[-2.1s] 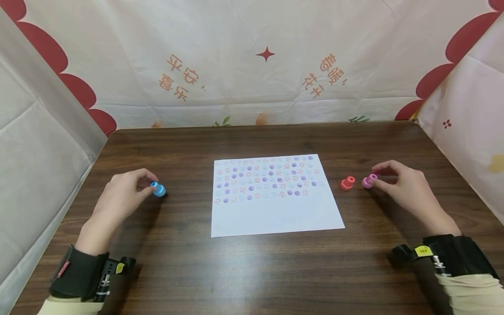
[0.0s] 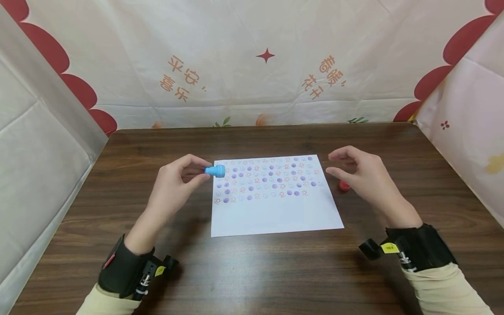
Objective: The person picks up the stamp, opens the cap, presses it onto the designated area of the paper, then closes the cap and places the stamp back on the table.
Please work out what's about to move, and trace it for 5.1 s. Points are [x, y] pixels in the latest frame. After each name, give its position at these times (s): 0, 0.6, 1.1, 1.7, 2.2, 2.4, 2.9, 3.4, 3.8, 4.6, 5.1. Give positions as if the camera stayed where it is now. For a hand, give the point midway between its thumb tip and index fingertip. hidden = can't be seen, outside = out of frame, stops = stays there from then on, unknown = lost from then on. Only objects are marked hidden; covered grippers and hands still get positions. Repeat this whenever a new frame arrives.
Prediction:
blue stamp: [214, 171] [235, 182] [246, 188] [254, 189] [255, 189] [257, 188] [220, 173] [228, 174] [238, 174] [269, 170] [290, 175]
blue stamp cap: [222, 171] [242, 182] [253, 188] [261, 188] [263, 189] [265, 187] [319, 168] [322, 172] [328, 173] [336, 178] [340, 179]
left hand: [218, 172] [238, 184] [249, 190] [257, 191] [259, 191] [260, 190] [222, 175] [229, 176] [240, 176] [271, 171] [295, 174]
right hand: [338, 166] [307, 170] [280, 181] [267, 189] [269, 190] [271, 189] [324, 171] [329, 174] [335, 175] [343, 180] [347, 181]

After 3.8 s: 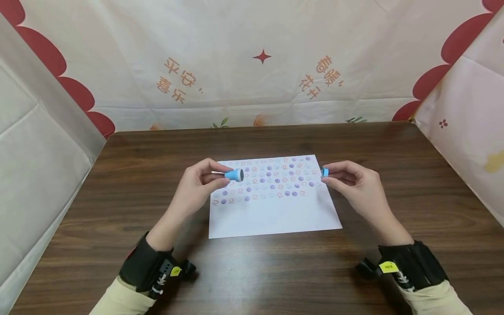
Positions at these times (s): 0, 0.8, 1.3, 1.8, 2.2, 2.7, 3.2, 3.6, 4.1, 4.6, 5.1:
blue stamp: [235, 175] [266, 171] [287, 176] [307, 178] [309, 183] [312, 189] stops
blue stamp cap: [325, 172] [334, 178] [337, 179] [340, 179] [345, 180] [345, 180] [345, 181] [345, 181] [344, 182] stops
left hand: [237, 176] [268, 171] [292, 174] [313, 176] [318, 181] [323, 187] stops
right hand: [332, 174] [341, 180] [344, 180] [348, 181] [350, 182] stops

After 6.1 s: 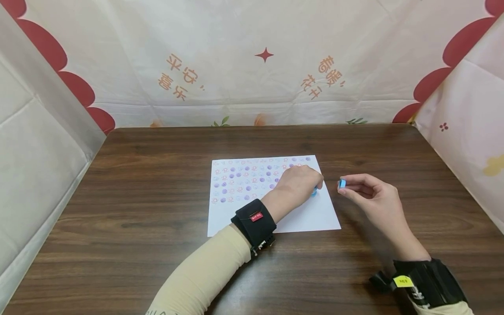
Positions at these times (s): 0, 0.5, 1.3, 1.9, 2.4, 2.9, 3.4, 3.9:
blue stamp: [314, 192] [315, 192] [301, 175] [300, 180] [297, 180] [298, 182] [307, 175] [350, 169]
blue stamp cap: [342, 184] [341, 183] [329, 178] [311, 179] [306, 181] [306, 183] [313, 179] [345, 174]
left hand: [324, 189] [325, 189] [307, 176] [305, 181] [302, 180] [303, 182] [297, 174] [250, 159]
right hand: [350, 185] [349, 184] [336, 179] [317, 180] [312, 183] [307, 184] [316, 180] [354, 173]

